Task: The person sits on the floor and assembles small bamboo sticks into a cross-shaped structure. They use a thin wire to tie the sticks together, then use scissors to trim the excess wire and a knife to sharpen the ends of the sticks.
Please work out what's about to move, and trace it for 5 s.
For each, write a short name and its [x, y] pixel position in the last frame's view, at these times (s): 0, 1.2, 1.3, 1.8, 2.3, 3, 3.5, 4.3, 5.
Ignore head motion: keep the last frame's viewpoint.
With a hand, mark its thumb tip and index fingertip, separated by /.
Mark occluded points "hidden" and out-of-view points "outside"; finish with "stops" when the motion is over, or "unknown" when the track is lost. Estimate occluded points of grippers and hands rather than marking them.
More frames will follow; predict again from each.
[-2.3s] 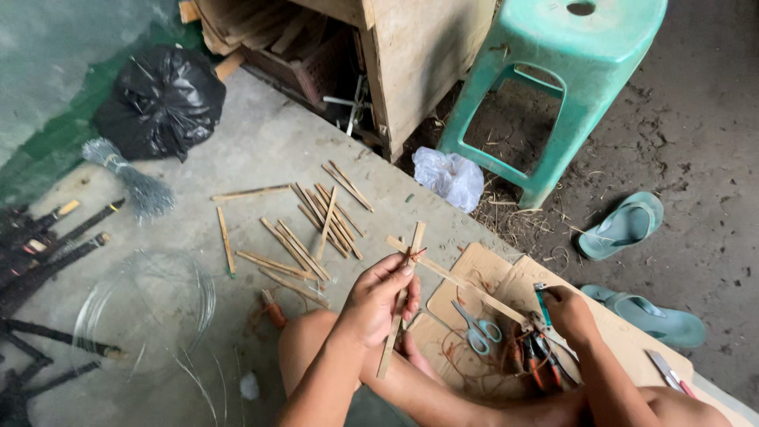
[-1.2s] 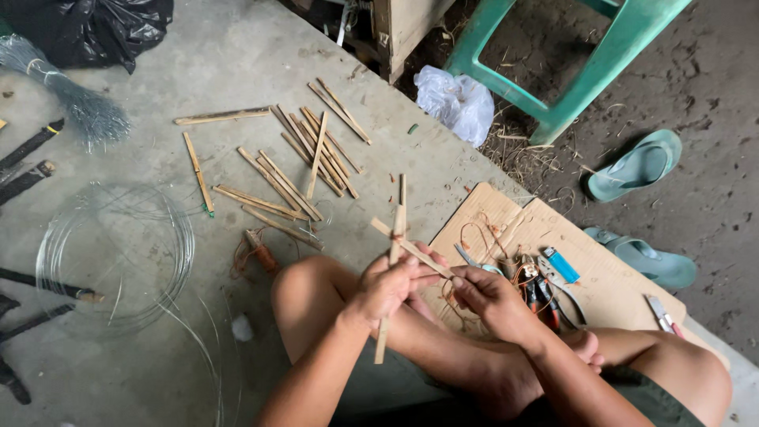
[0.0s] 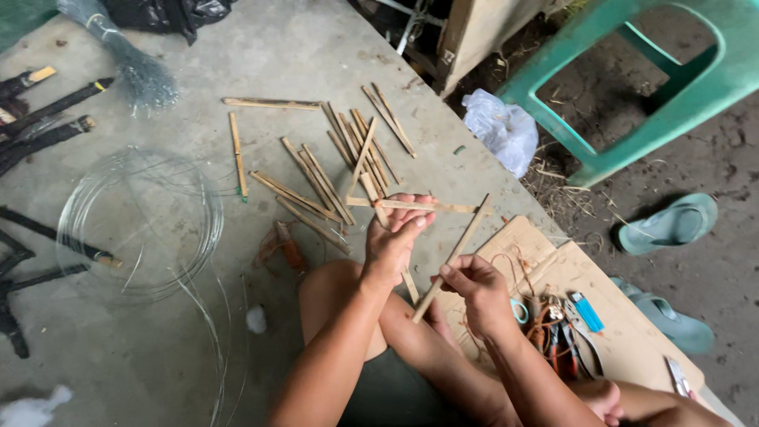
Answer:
tied bamboo cross: [394, 205] [405, 213] [405, 212] [407, 216] [404, 217] [404, 218] [404, 219] [406, 220] [410, 222]
single bamboo stick: [452, 259] [459, 254] [459, 252] [461, 253] [457, 254] [460, 254] [460, 255] [469, 268] [495, 271]
left hand: [421, 221]/[411, 201] [432, 221]/[421, 207] [432, 220]/[421, 208] [432, 222]/[423, 210] [430, 223]/[421, 210] [429, 223]/[421, 212] [428, 223]/[421, 210] [431, 227]/[424, 213] [435, 228]/[427, 216]
right hand: [448, 267]/[449, 269] [452, 264]/[454, 266] [451, 264]/[454, 265] [451, 265]/[453, 267] [449, 266]/[451, 267] [450, 267]/[454, 269] [450, 268]/[453, 269] [489, 247]/[474, 244] [498, 255]/[491, 251]

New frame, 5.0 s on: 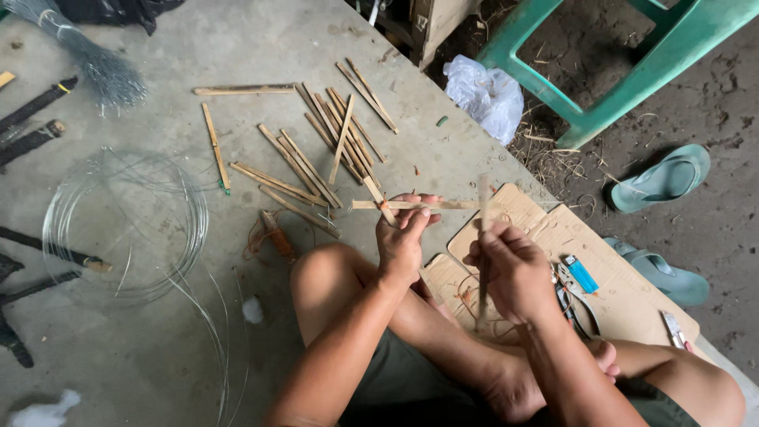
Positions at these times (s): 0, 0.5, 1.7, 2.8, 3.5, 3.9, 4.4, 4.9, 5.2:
single bamboo stick: [484, 251] [448, 245] [452, 249] [466, 254] [452, 252] [449, 254] stops
right hand: [488, 233]/[482, 230] [464, 230]/[459, 233] [468, 227]/[460, 235] [486, 224]/[480, 229] [471, 234]/[459, 229] [468, 230]/[460, 237] [465, 230]/[459, 239] [466, 234]/[464, 239] [466, 234]/[483, 214]

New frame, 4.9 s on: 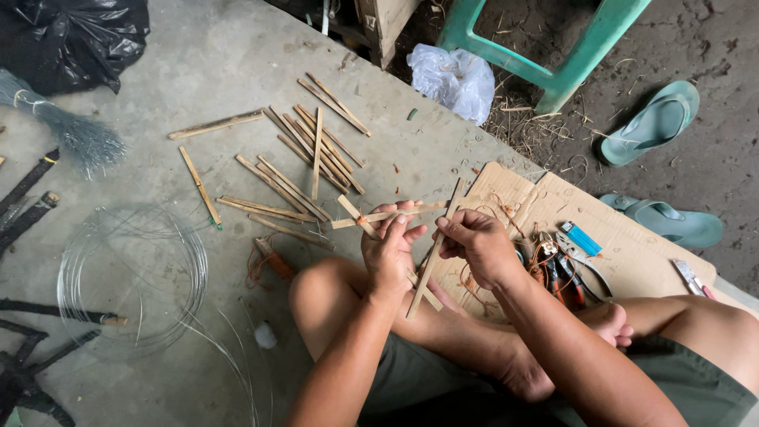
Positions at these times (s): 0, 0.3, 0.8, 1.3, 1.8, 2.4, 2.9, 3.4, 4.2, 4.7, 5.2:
tied bamboo cross: [378, 217] [377, 216] [314, 249] [275, 314] [325, 352] [419, 341] [409, 334] [405, 331] [399, 327] [389, 317] [389, 280]
single bamboo stick: [435, 248] [432, 249] [385, 273] [335, 308] [379, 317] [476, 291] [461, 277] [460, 277] [461, 280] [459, 303] [451, 298]
left hand: [400, 217]/[392, 207] [396, 217]/[392, 208] [317, 260]/[326, 236] [305, 351]/[290, 334] [350, 276]/[349, 267] [456, 262]/[453, 267] [435, 254]/[439, 255] [440, 256]/[443, 259] [441, 253]/[442, 259] [462, 277]/[456, 277] [467, 262]/[459, 236]
right hand: [444, 221]/[444, 227] [444, 222]/[459, 198] [391, 240]/[401, 214] [330, 284]/[338, 255] [365, 297]/[358, 260] [463, 279]/[448, 223] [465, 278]/[452, 266] [462, 278]/[449, 269] [462, 282]/[448, 255] [470, 266]/[472, 267] [467, 256]/[479, 264]

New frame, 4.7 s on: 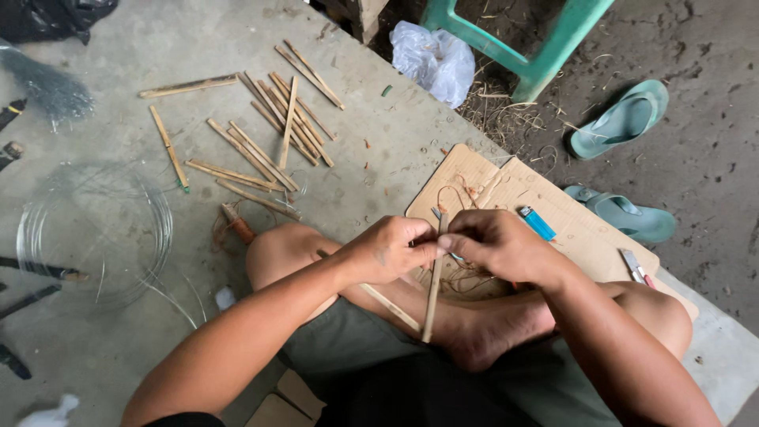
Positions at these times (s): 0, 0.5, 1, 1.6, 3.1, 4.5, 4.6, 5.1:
tied bamboo cross: [365, 285] [368, 250] [379, 212] [363, 230] [359, 247] [384, 172] stops
single bamboo stick: [435, 275] [428, 271] [432, 270] [438, 259] [431, 262] [440, 209] [442, 201] [426, 196]
left hand: [440, 250]/[435, 250] [446, 236]/[442, 211] [450, 242]/[458, 235] [448, 240]/[447, 235] [443, 241]/[437, 216] [432, 201]/[442, 193] [442, 219]/[452, 215] [432, 218]/[435, 199]
right hand: [449, 240]/[451, 242] [447, 230]/[458, 240] [457, 229]/[474, 244] [457, 229]/[467, 243] [462, 214]/[448, 212] [440, 254]/[434, 258] [439, 250]/[432, 250] [485, 214]/[486, 206]

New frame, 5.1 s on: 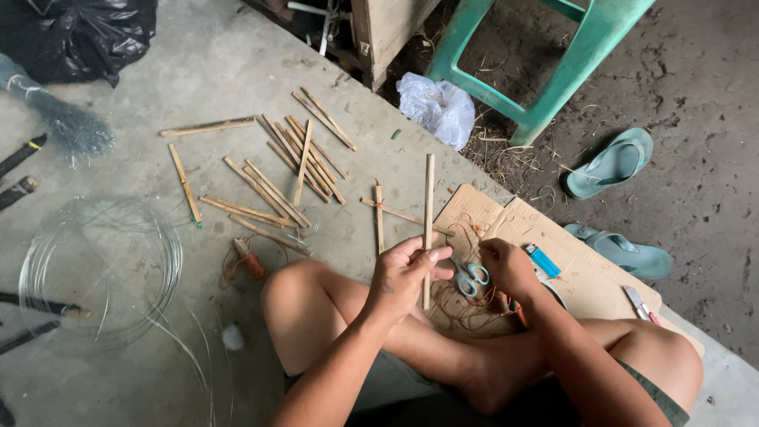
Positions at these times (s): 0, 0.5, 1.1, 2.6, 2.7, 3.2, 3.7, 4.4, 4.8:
single bamboo stick: [428, 231] [422, 239] [423, 245] [495, 241] [495, 239] [502, 281] [486, 237] [491, 270] [487, 256]
red-handled utility knife: [643, 310] [643, 310] [643, 310] [542, 262] [531, 262] [571, 231] [521, 260] [561, 215] [535, 240]
left hand: [434, 252]/[437, 235] [425, 256]/[428, 237] [426, 258]/[432, 245] [493, 264]/[501, 257] [494, 264]/[501, 262] [502, 297]/[511, 271] [482, 257]/[488, 261] [490, 290]/[498, 257] [486, 284]/[494, 253]
right hand: [482, 251]/[482, 243] [559, 244]/[559, 240] [526, 278]/[528, 277] [528, 271]/[533, 251] [522, 273]/[528, 256] [558, 234]/[568, 224] [508, 266]/[523, 256] [539, 219]/[560, 220] [517, 252]/[533, 244]

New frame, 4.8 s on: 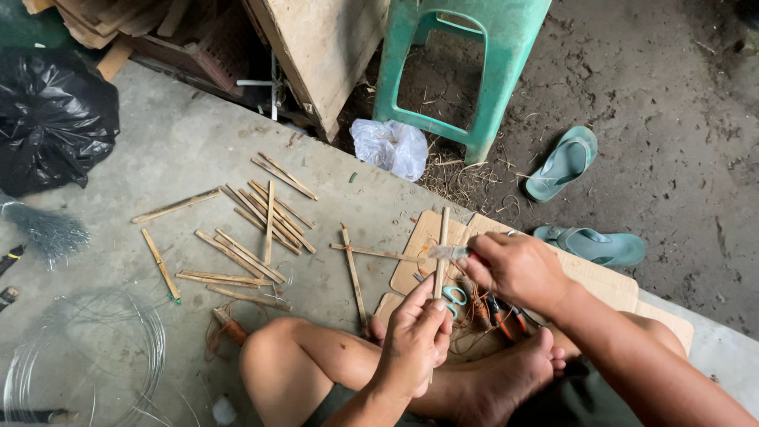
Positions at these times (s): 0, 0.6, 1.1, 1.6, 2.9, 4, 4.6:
single bamboo stick: [439, 279] [469, 301] [432, 284] [429, 285] [449, 299] [437, 294] [427, 290]
red-handled utility knife: [473, 255] [511, 197] [472, 268] [460, 290] [513, 198] [502, 214] [461, 267]
left hand: [441, 305]/[446, 274] [454, 326]/[461, 297] [427, 290]/[443, 269] [424, 294]/[437, 269] [446, 331]/[455, 298] [432, 320]/[437, 291] [424, 313]/[431, 282]
right hand: [463, 269]/[478, 259] [495, 201]/[514, 201] [463, 276]/[475, 266] [451, 303]/[463, 287] [501, 198]/[515, 197] [492, 215]/[507, 214] [450, 279]/[466, 269]

